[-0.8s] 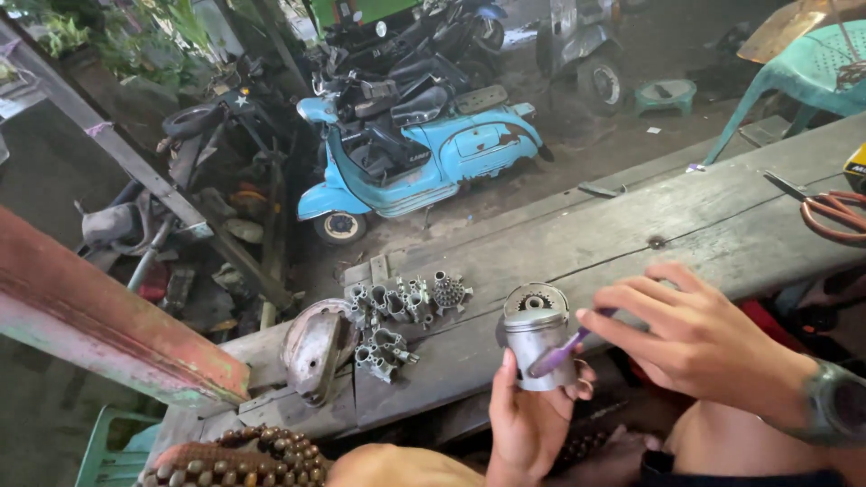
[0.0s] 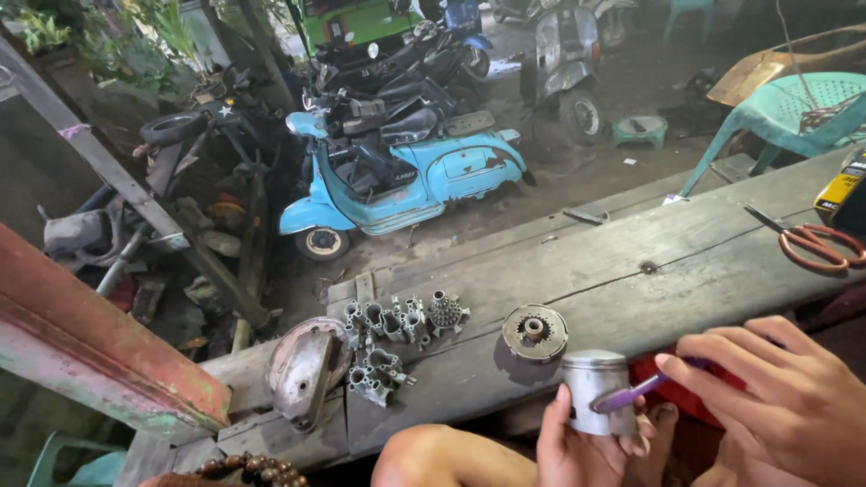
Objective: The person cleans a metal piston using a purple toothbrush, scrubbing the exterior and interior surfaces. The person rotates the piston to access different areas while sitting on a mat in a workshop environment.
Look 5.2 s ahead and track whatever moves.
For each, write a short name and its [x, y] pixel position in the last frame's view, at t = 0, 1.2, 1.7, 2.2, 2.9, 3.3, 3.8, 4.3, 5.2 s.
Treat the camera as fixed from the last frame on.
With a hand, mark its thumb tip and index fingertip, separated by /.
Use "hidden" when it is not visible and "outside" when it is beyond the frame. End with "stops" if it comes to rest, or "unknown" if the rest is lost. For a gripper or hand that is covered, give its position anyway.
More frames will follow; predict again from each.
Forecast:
silver metal piston: [599, 392] [564, 384] [596, 350] [593, 364] [599, 372] [598, 373] [593, 374] [593, 375] [606, 384]
purple toothbrush: [649, 384] [599, 366] [659, 331] [637, 355] [651, 357] [659, 359] [666, 353] [661, 354] [681, 355]
left hand: [564, 389]/[641, 398] [534, 383]/[602, 384] [565, 347]/[611, 330] [566, 363]/[589, 331] [574, 371]/[592, 336] [573, 372]/[591, 336] [568, 373]/[587, 337] [564, 374]/[586, 337] [577, 382]/[600, 347]
right hand: [703, 388]/[666, 362] [638, 360]/[610, 341] [692, 325]/[657, 320] [669, 345]/[641, 338] [676, 354]/[655, 343] [681, 364]/[658, 344] [687, 357]/[669, 338] [675, 357]/[666, 347] [695, 358]/[685, 347]

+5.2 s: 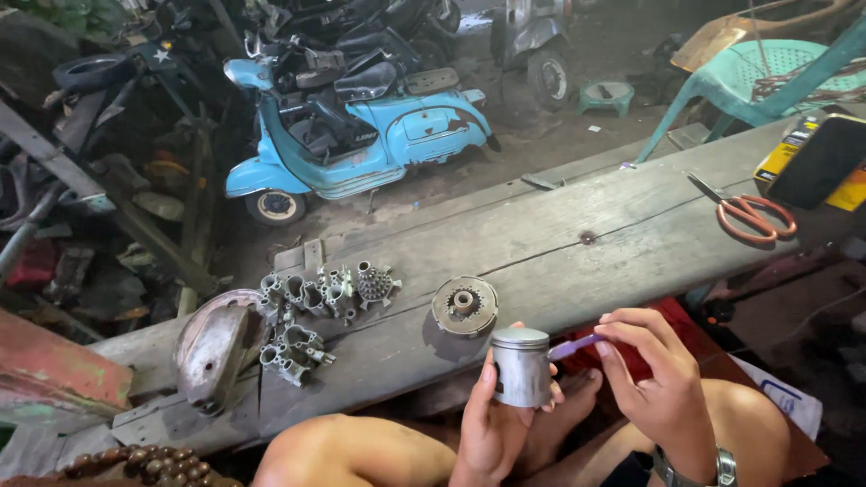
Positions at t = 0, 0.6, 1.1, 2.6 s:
silver metal piston: [521, 367] [524, 368] [525, 370] [503, 365]
purple toothbrush: [593, 340] [595, 344] [593, 347] [558, 349]
left hand: [490, 366]/[520, 327] [494, 366]/[521, 326] [495, 369]/[522, 330] [499, 382]/[493, 332]
right hand: [606, 343]/[597, 331] [609, 348]/[599, 337] [607, 351]/[597, 339] [571, 351]/[560, 339]

